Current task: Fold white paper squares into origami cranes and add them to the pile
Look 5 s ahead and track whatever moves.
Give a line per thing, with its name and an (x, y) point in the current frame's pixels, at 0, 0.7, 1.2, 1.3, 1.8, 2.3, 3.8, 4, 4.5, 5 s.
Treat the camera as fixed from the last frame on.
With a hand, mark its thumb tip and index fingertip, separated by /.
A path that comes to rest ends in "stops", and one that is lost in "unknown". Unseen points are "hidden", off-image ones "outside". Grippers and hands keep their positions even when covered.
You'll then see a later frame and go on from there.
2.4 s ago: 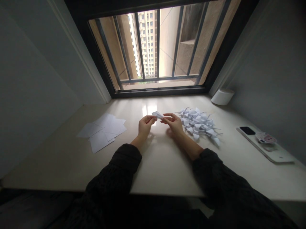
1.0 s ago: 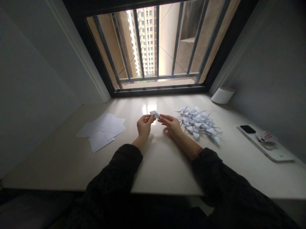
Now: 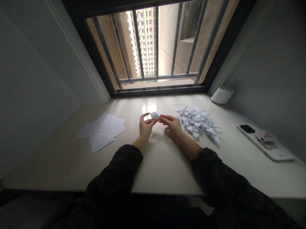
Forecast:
left hand: (157, 119)/(149, 114) (156, 118)/(154, 117) (158, 118)/(155, 117) (158, 118)/(155, 117) (157, 118)/(154, 116) (156, 117)/(153, 116) (157, 117)/(157, 119) stops
right hand: (160, 118)/(160, 116) (161, 117)/(161, 115) (160, 119)/(162, 115) (161, 119)/(162, 115) (162, 118)/(161, 114) (162, 118)/(161, 114) (160, 119)/(160, 121) stops

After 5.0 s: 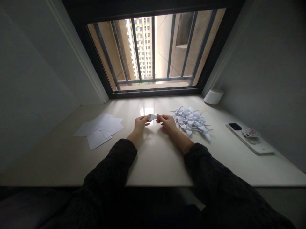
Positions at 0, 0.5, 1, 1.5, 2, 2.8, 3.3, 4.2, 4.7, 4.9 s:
left hand: (151, 114)/(151, 117) (151, 115)/(152, 117) (151, 115)/(153, 118) (151, 115)/(153, 118) (149, 115)/(150, 118) (154, 117)/(152, 110) (153, 118)/(153, 112) (150, 117)/(152, 114) (154, 120)/(155, 116) (155, 120)/(157, 117)
right hand: (158, 115)/(157, 119) (159, 114)/(158, 116) (157, 116)/(156, 117) (156, 117)/(156, 118) (155, 122)/(154, 117) (154, 120)/(156, 120) (154, 121)/(156, 121) (156, 118)/(155, 118) stops

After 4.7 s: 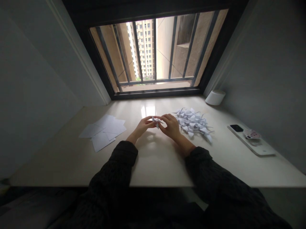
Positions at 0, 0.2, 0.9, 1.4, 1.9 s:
right hand: (159, 122)/(155, 118) (160, 122)/(156, 118) (161, 121)/(159, 119) (161, 120)/(159, 119) (161, 119)/(162, 120)

